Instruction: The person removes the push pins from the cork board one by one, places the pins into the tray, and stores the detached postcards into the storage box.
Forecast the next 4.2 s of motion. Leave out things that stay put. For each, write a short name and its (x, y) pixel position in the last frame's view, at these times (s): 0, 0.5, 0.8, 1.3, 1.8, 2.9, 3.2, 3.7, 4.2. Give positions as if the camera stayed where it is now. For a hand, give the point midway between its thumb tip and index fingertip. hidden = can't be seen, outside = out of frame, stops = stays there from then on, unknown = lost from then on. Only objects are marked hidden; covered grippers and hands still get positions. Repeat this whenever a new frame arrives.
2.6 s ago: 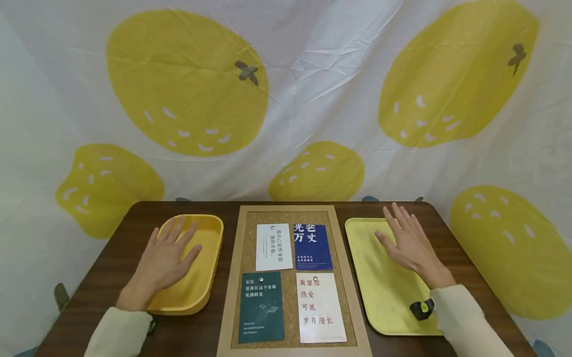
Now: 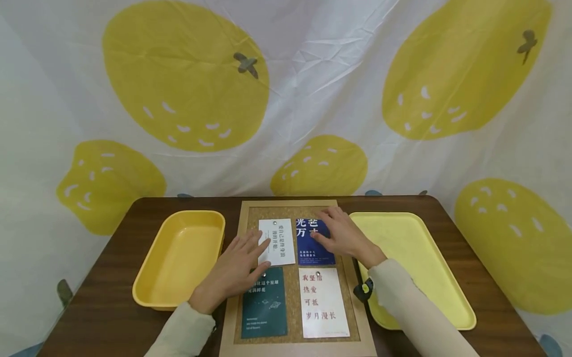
right hand: (314, 221) (307, 221) (302, 221) (296, 220) (289, 219) (278, 222) stops

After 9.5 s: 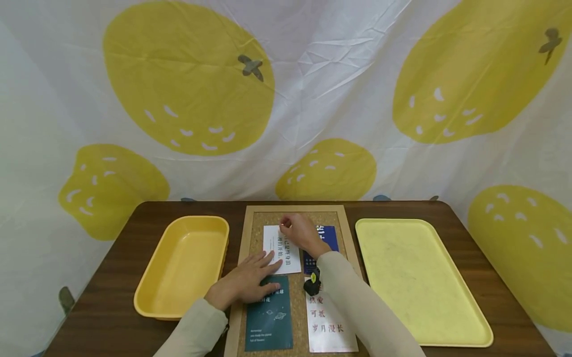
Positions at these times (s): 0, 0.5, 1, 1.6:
right hand: (284, 223) (289, 221) (296, 219) unknown

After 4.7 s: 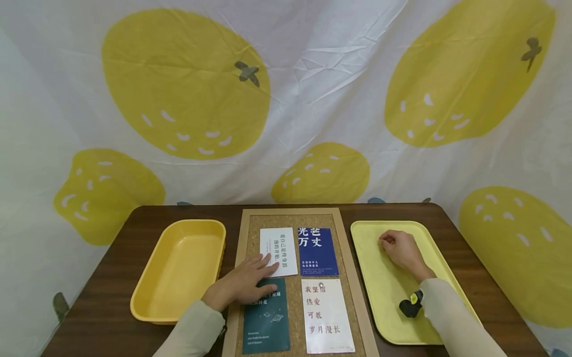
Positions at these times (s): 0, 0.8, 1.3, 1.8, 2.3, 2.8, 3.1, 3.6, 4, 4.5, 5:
right hand: (378, 237) (379, 237) (379, 236) (374, 230) (362, 225) (348, 225) (337, 224) (315, 228) (297, 232) (291, 230) (290, 230)

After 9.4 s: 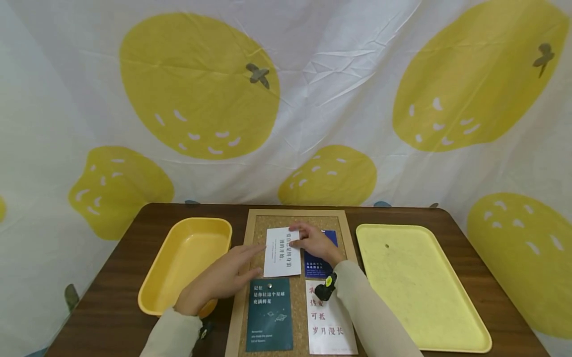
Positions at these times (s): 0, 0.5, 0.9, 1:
left hand: (269, 254) (247, 248) (224, 244) unknown

